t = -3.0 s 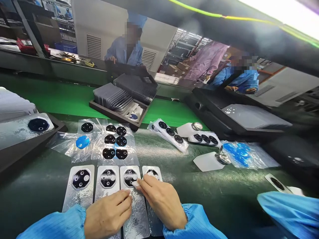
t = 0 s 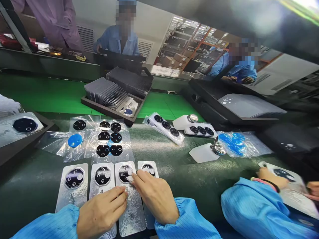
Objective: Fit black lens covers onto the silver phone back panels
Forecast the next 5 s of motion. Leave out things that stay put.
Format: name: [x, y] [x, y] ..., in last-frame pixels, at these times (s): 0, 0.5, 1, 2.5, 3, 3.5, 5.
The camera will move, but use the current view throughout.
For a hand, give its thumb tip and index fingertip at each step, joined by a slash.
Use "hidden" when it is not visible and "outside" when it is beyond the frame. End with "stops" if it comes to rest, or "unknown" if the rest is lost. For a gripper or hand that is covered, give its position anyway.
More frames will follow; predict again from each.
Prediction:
black tweezers with white wipe: [130, 179] [142, 171] [161, 163] [169, 156] stops
left hand: [123, 205]/[127, 203] [124, 206]/[128, 202] [125, 206]/[128, 203] [136, 227]/[144, 210] unknown
right hand: [135, 179]/[134, 182] [146, 172]/[143, 170] [163, 164]/[159, 165] unknown

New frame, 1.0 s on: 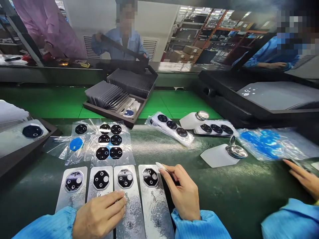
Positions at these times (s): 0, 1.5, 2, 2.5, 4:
black tweezers with white wipe: [161, 167] [172, 160] stops
left hand: [121, 212]/[125, 210] [125, 238]/[136, 219] unknown

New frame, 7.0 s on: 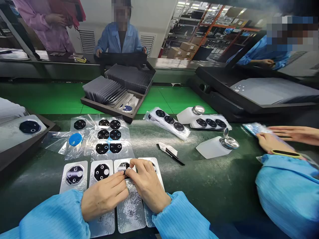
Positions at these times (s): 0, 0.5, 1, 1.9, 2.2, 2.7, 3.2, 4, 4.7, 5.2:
small black adhesive piece: [125, 173] [138, 164] [136, 172] [126, 178] [125, 178] [125, 178] [125, 178] [125, 178] [125, 179] [148, 159]
left hand: [125, 189]/[126, 190] [125, 189]/[125, 191] [124, 190]/[124, 193] [125, 191]/[124, 195] [124, 192]/[124, 195] [125, 192]/[124, 195] [125, 192]/[124, 196] [126, 193]/[124, 196] [125, 191]/[124, 195] [123, 191]/[122, 197]
right hand: [131, 171]/[127, 174] [141, 165]/[139, 170] [140, 175]/[139, 180] [131, 186]/[131, 189] [131, 187]/[131, 189] [131, 193]/[131, 199] [130, 192]/[130, 198] [129, 193]/[130, 198] [129, 188]/[129, 197] [152, 159]/[151, 162]

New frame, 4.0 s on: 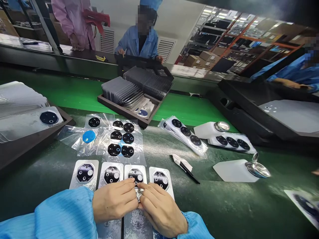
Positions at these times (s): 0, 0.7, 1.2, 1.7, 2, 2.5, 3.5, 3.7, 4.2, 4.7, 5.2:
small black adhesive piece: [137, 185] [137, 185] [165, 170] [165, 175] [165, 169] [162, 169] [165, 174] [172, 165] [154, 184] [136, 180] [136, 179]
left hand: [137, 201]/[133, 202] [135, 197]/[133, 201] [135, 198]/[132, 203] [135, 192]/[135, 193] [134, 188]/[140, 183] [132, 186]/[139, 185] [115, 188]/[123, 187] [106, 205]/[114, 203] [105, 203]/[109, 201] [107, 198]/[109, 197] [107, 198]/[109, 198]
right hand: [141, 202]/[140, 207] [142, 196]/[139, 205] [170, 170]/[167, 172] [167, 176]/[165, 179] [168, 171]/[164, 169] [165, 170]/[162, 170] [167, 170]/[165, 175] [174, 168]/[173, 166] [156, 187]/[156, 187] [139, 180]/[137, 180] [138, 181]/[136, 180]

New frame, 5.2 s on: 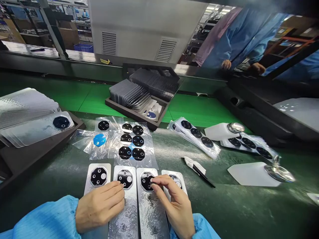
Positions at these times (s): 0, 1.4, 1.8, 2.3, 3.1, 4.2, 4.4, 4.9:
small black adhesive piece: [151, 183] [123, 181] [125, 181] [123, 182] [124, 182] [143, 177] [142, 178] [139, 176]
left hand: [122, 202]/[124, 202] [123, 201]/[121, 204] [122, 202]/[120, 206] [122, 202]/[121, 205] [122, 202]/[120, 206] [115, 195]/[118, 200] stops
right hand: [154, 185]/[152, 184] [134, 182]/[125, 185] [134, 181]/[125, 184] [135, 181]/[126, 184] [132, 181]/[124, 185] [145, 176]/[143, 187] [145, 175]/[141, 185] [138, 175]/[140, 180]

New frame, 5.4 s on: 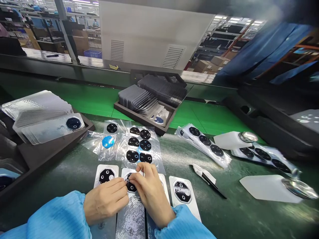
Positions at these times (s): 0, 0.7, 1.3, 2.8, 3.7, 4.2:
small black adhesive piece: [129, 178] [126, 178] [127, 178] [127, 178] [146, 162] [160, 167]
left hand: [127, 196]/[126, 199] [127, 195]/[127, 199] [127, 194]/[126, 200] [126, 194]/[125, 200] [126, 194]/[126, 200] [118, 192]/[122, 198]
right hand: [136, 176]/[132, 180] [135, 176]/[129, 180] [134, 176]/[129, 180] [131, 175]/[130, 180] [152, 164]/[145, 162] [156, 166]/[159, 170]

